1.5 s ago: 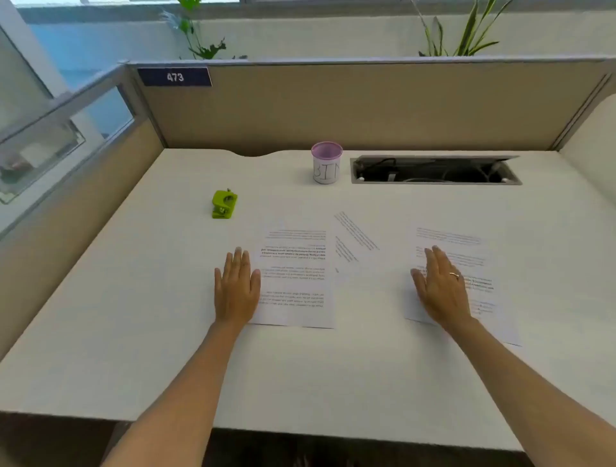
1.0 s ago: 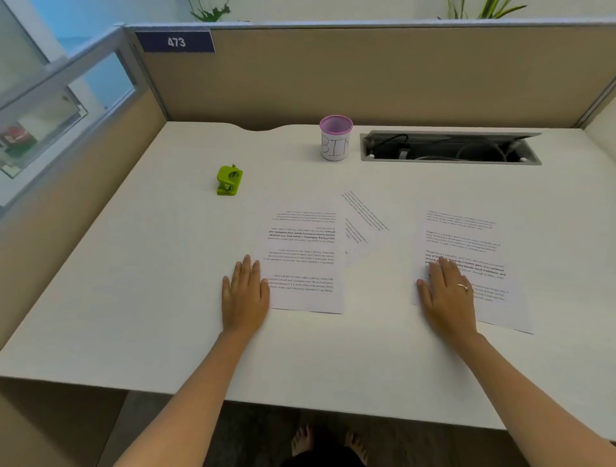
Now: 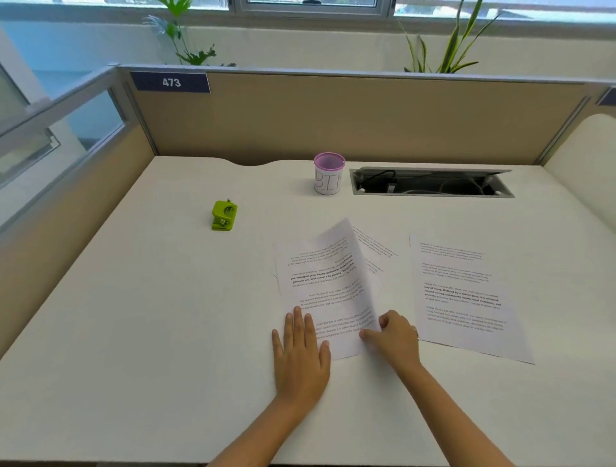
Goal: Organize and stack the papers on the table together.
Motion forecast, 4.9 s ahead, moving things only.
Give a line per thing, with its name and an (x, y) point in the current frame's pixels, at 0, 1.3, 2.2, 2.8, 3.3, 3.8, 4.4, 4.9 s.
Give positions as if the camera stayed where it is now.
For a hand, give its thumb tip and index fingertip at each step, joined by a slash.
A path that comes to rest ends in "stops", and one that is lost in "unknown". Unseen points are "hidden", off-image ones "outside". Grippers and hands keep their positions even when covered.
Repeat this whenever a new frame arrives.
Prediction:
printed paper sheet: (325, 287) (352, 279) (350, 282) (350, 282) hidden hidden hidden hidden
printed paper sheet: (464, 292) (463, 285) (450, 286) (456, 233) (355, 282) stops
printed paper sheet: (373, 256) (373, 256) (373, 256) (373, 256) (373, 256) (373, 256) (398, 230) (390, 250)
left hand: (323, 347)/(307, 329) (321, 271)/(324, 267) (317, 271)/(323, 267) (317, 272)/(324, 267) (312, 258)/(325, 268) (321, 272)/(323, 269) stops
right hand: (365, 331)/(380, 331) (439, 285)/(453, 272) (459, 273)/(496, 278) (482, 203)/(486, 204) (390, 266)/(389, 266) (393, 260)/(411, 246) (407, 250)/(404, 251) (404, 254)/(418, 242)

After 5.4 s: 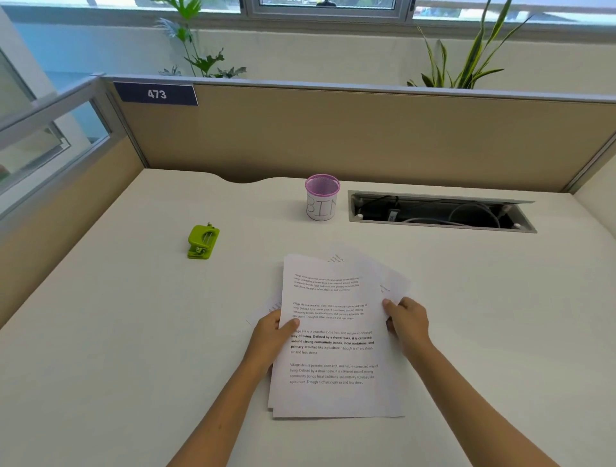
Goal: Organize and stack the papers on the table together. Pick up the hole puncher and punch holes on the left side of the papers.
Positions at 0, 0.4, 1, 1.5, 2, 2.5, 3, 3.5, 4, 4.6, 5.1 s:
printed paper sheet: (334, 335) (330, 333) (323, 372) hidden hidden hidden hidden hidden hidden hidden hidden
printed paper sheet: (383, 287) (431, 264) (372, 299) (354, 349) (363, 312) (357, 337) (369, 269) (371, 266) (375, 280) (357, 273) (357, 288)
left hand: (297, 321)/(300, 315) (295, 320)/(298, 317) (278, 301)/(301, 326) (306, 316)/(300, 330) (309, 292)/(311, 283) (306, 298)/(305, 289) (319, 271)/(314, 257) (305, 246)/(260, 204) (297, 240)/(307, 238) (280, 258)/(284, 258) (292, 285)/(286, 272)
right hand: (386, 304)/(393, 313) (490, 253)/(486, 266) (422, 253)/(417, 249) (383, 308)/(380, 288) (394, 307)/(386, 297) (387, 318)/(382, 305) (402, 281)/(409, 262) (408, 260)/(411, 267) (432, 247)/(426, 233) (413, 281)/(412, 272) (409, 296)/(411, 288)

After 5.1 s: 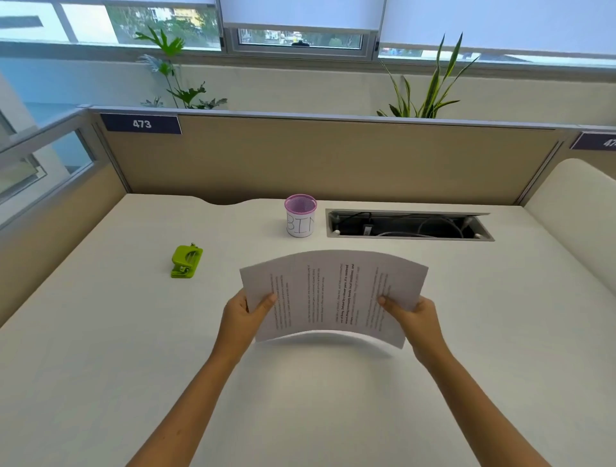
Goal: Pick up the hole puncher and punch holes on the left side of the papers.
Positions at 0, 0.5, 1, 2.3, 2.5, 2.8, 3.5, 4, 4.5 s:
printed paper sheet: (333, 294) (344, 263) (328, 278) (362, 268) (360, 272) (351, 276) (342, 291) (371, 281) (397, 274)
left hand: (273, 294)/(268, 283) (311, 253)/(313, 218) (284, 244)/(292, 237) (304, 245)/(269, 192) (304, 247)/(312, 242) (276, 254)/(284, 248) (296, 299)/(294, 286) (301, 287)/(245, 229) (324, 271)/(336, 266)
right hand: (381, 299)/(382, 291) (386, 228)/(379, 231) (422, 218)/(423, 184) (386, 242)/(376, 238) (381, 240)/(375, 234) (432, 263)/(426, 247) (395, 305)/(392, 297) (420, 274)/(422, 271) (445, 231)/(445, 225)

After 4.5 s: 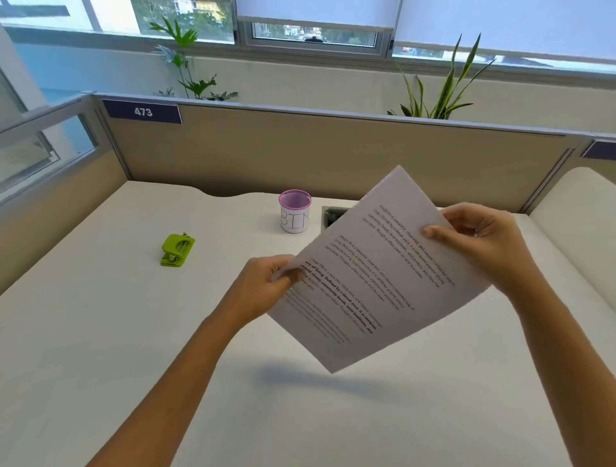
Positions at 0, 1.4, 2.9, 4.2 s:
printed paper sheet: (373, 274) (250, 322) (211, 326) (214, 328)
green hole puncher: (177, 249) (172, 249) (164, 318) (174, 316)
left hand: (301, 267)/(313, 263) (161, 240)/(161, 247) (161, 310)/(154, 323) (171, 316)/(167, 304)
right hand: (424, 233)/(425, 226) (277, 324)/(277, 323) (241, 318)/(241, 323) (245, 319)/(243, 321)

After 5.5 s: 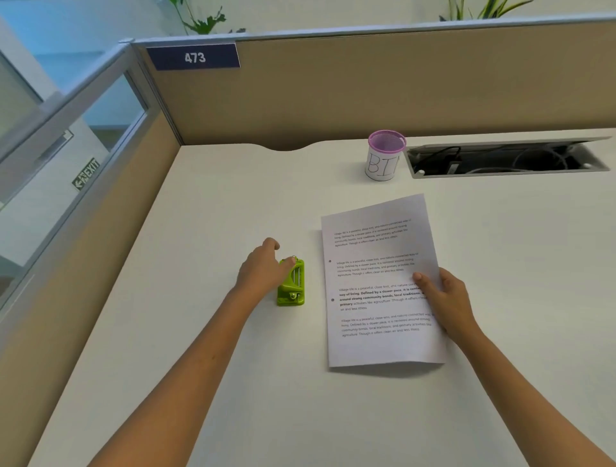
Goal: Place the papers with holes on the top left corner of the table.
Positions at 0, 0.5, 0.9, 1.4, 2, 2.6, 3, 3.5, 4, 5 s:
printed paper sheet: (380, 284) (432, 232) (449, 224) (448, 229) (419, 208) (273, 207) (207, 200) (199, 192) stops
left hand: (293, 256)/(276, 248) (392, 239)/(398, 230) (414, 235)/(418, 227) (421, 253)/(425, 249) (388, 253)/(384, 246) (232, 242)/(229, 243) (169, 220)/(161, 234) (168, 207)/(157, 215) (170, 208)/(154, 210) (284, 268)/(270, 265)
right hand: (416, 272)/(416, 273) (484, 240)/(477, 238) (482, 247)/(475, 247) (471, 268)/(465, 256) (473, 252)/(472, 255) (316, 241)/(312, 245) (241, 217)/(239, 221) (227, 208)/(236, 207) (222, 208)/(237, 209) (373, 297)/(381, 283)

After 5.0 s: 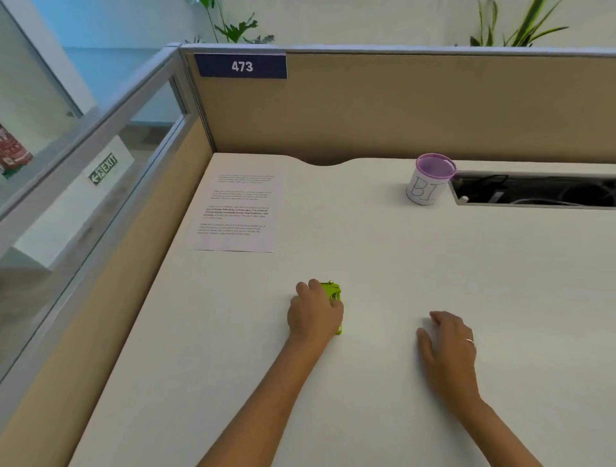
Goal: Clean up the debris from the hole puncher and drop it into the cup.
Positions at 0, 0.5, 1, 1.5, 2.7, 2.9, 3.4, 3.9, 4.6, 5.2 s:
green hole puncher: (331, 303) (287, 303) (305, 282) (361, 280) (361, 283) (360, 281) (332, 266) (321, 230) (364, 260) (321, 229)
left hand: (331, 297)/(313, 291) (282, 302)/(291, 297) (300, 284)/(312, 277) (351, 275)/(364, 266) (354, 280)/(368, 276) (352, 279)/(368, 274) (329, 264)/(340, 260) (318, 223)/(335, 222) (361, 246)/(371, 242) (319, 222)/(313, 215)
right hand: (424, 334)/(432, 320) (435, 349)/(435, 336) (426, 344)/(420, 332) (363, 312)/(360, 300) (388, 332)/(371, 296) (392, 336)/(370, 300) (431, 315)/(424, 293) (440, 298)/(434, 288) (404, 294)/(379, 270) (423, 289)/(423, 290)

